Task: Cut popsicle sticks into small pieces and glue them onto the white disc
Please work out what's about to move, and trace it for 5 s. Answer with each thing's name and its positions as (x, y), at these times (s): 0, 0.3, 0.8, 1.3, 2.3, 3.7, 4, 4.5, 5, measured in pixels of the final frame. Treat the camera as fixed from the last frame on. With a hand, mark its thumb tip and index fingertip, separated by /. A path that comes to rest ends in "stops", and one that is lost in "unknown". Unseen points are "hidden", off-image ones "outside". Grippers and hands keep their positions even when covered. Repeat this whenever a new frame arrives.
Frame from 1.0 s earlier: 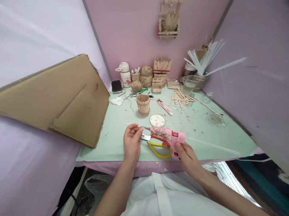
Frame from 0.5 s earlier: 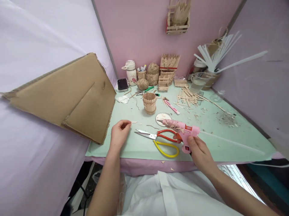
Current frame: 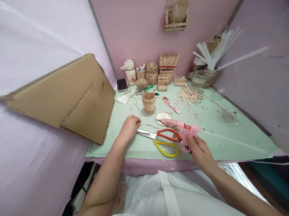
pink hot glue gun: (184, 130) (182, 129) (183, 128) (181, 128) (181, 128) (228, 118) (228, 121) stops
small popsicle stick piece: hidden (143, 121) (155, 122) (154, 121) (155, 122) (154, 118) (153, 119) (154, 120) (153, 122)
small popsicle stick piece: hidden hidden hidden hidden hidden hidden hidden (184, 120) (156, 122)
left hand: (139, 123)/(141, 123) (142, 121)/(144, 120) (155, 120)/(154, 119) (155, 121)/(153, 119) (156, 122)/(154, 120) (153, 118)/(151, 116) (153, 119)/(151, 117) (155, 120)/(153, 119) (154, 122)/(153, 120)
right hand: (186, 134)/(185, 146) (185, 134)/(183, 144) (187, 133)/(178, 135) (184, 133)/(183, 143) (184, 133)/(179, 140) (228, 119)/(229, 114) (194, 117)/(191, 120) (184, 114)/(183, 116) (158, 120)/(158, 123)

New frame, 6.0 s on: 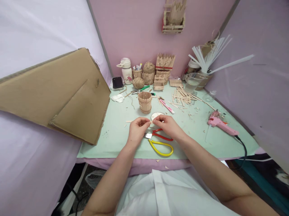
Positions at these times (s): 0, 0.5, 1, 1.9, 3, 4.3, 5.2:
small popsicle stick piece: (150, 122) (150, 122) (151, 122) (149, 120) (158, 130) (156, 129) (155, 127)
left hand: (151, 122)/(149, 121) (151, 122)/(149, 122) (152, 123)/(150, 122) (149, 119)/(149, 120) (152, 132)/(157, 129) (156, 125)/(157, 129) (154, 125)/(156, 127)
right hand: (154, 121)/(154, 124) (154, 121)/(154, 124) (154, 121)/(155, 125) (157, 121)/(155, 121) (161, 127)/(158, 128) (167, 127)/(163, 128) (164, 127)/(162, 128)

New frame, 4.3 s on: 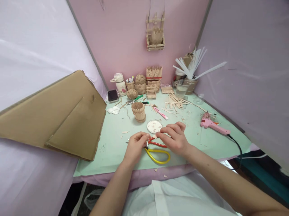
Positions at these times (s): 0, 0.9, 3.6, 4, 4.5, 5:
pink hot glue gun: (210, 123) (210, 123) (196, 122) (172, 133) stops
small popsicle stick piece: (150, 137) (149, 136) (145, 125) stops
left hand: (149, 134)/(151, 138) (148, 134)/(150, 136) (145, 124)/(145, 124) (145, 126)/(146, 124) stops
right hand: (160, 134)/(156, 136) (158, 135)/(156, 136) (195, 126)/(187, 126) (175, 137)/(170, 144) (174, 139)/(168, 144) (174, 138)/(171, 145)

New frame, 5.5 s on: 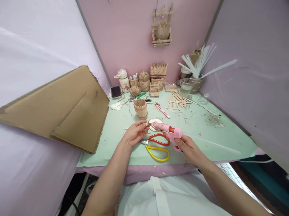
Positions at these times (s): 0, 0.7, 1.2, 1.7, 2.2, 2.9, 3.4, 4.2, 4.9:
pink hot glue gun: (170, 131) (200, 123) (202, 125) stops
round popsicle stick cup: (140, 109) (140, 109) (140, 109) (140, 107) (149, 111) (149, 113) (149, 113) (148, 114) (146, 115)
small popsicle stick piece: (147, 123) (142, 120) (140, 121) (137, 119) (145, 111) hidden hidden hidden hidden
left hand: (147, 124)/(147, 121) (142, 121)/(140, 117) (141, 122)/(139, 119) (138, 120)/(135, 117) (145, 112)/(148, 109) (145, 113)/(148, 112) (146, 114)/(147, 112) (141, 111)/(139, 104) (145, 118)/(145, 109)
right hand: (174, 137)/(172, 144) (199, 126)/(202, 124) (162, 117)/(159, 99) (140, 116)/(139, 105) (144, 115)/(144, 109) (144, 117)/(144, 110) (145, 118)/(145, 110) (145, 119)/(146, 110) (143, 125)/(145, 110)

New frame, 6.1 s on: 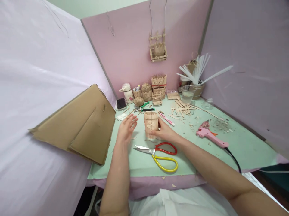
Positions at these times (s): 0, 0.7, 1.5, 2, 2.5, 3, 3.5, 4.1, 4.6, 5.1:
round popsicle stick cup: (151, 124) (147, 120) (144, 120) stops
small popsicle stick piece: hidden hidden hidden hidden hidden hidden hidden (172, 131) (174, 136) (166, 135)
left hand: (132, 118)/(133, 115) (127, 138)/(128, 136) (126, 134)/(127, 133) (158, 134)/(160, 133) (165, 135)/(167, 139) (166, 130)/(166, 130) (166, 133)/(168, 134) (170, 132)/(172, 130) (173, 139)/(176, 136) (166, 136)/(165, 134)
right hand: (149, 132)/(149, 118) (146, 131)/(146, 116) (171, 122)/(168, 121) (191, 138)/(189, 138) (193, 138)/(192, 137) (194, 137)/(191, 137) (184, 129)/(180, 132) (180, 130)/(178, 132) (175, 135)/(176, 139) (199, 130)/(199, 129)

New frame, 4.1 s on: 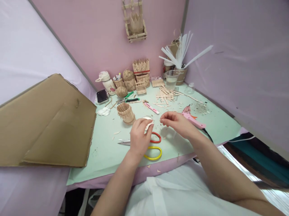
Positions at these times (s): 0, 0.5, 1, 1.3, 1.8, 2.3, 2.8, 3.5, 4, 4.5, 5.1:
pink hot glue gun: (191, 118) (191, 118) (191, 118) (187, 116) (190, 110) (175, 128) (172, 131) (171, 132) (170, 131) (171, 130) (186, 114)
small popsicle stick piece: (153, 122) (156, 127) (148, 127) (146, 129) (144, 129) (140, 129) (141, 130) (142, 130) (142, 130) (142, 128) (133, 127)
left hand: (151, 124)/(153, 121) (155, 131)/(158, 127) (148, 129)/(147, 127) (146, 129)/(144, 126) (143, 129)/(142, 127) (140, 130)/(140, 128) (141, 131)/(140, 128) (142, 131)/(141, 128) (141, 131)/(141, 128) (143, 129)/(141, 127) (133, 129)/(132, 127)
right hand: (161, 120)/(160, 122) (156, 126)/(158, 130) (180, 118)/(180, 116) (189, 122)/(194, 119) (189, 113)/(184, 114) (177, 130)/(167, 137) (174, 135)/(171, 145) (172, 136)/(171, 146) (172, 136)/(173, 148) (173, 133)/(175, 144) (186, 117)/(189, 121)

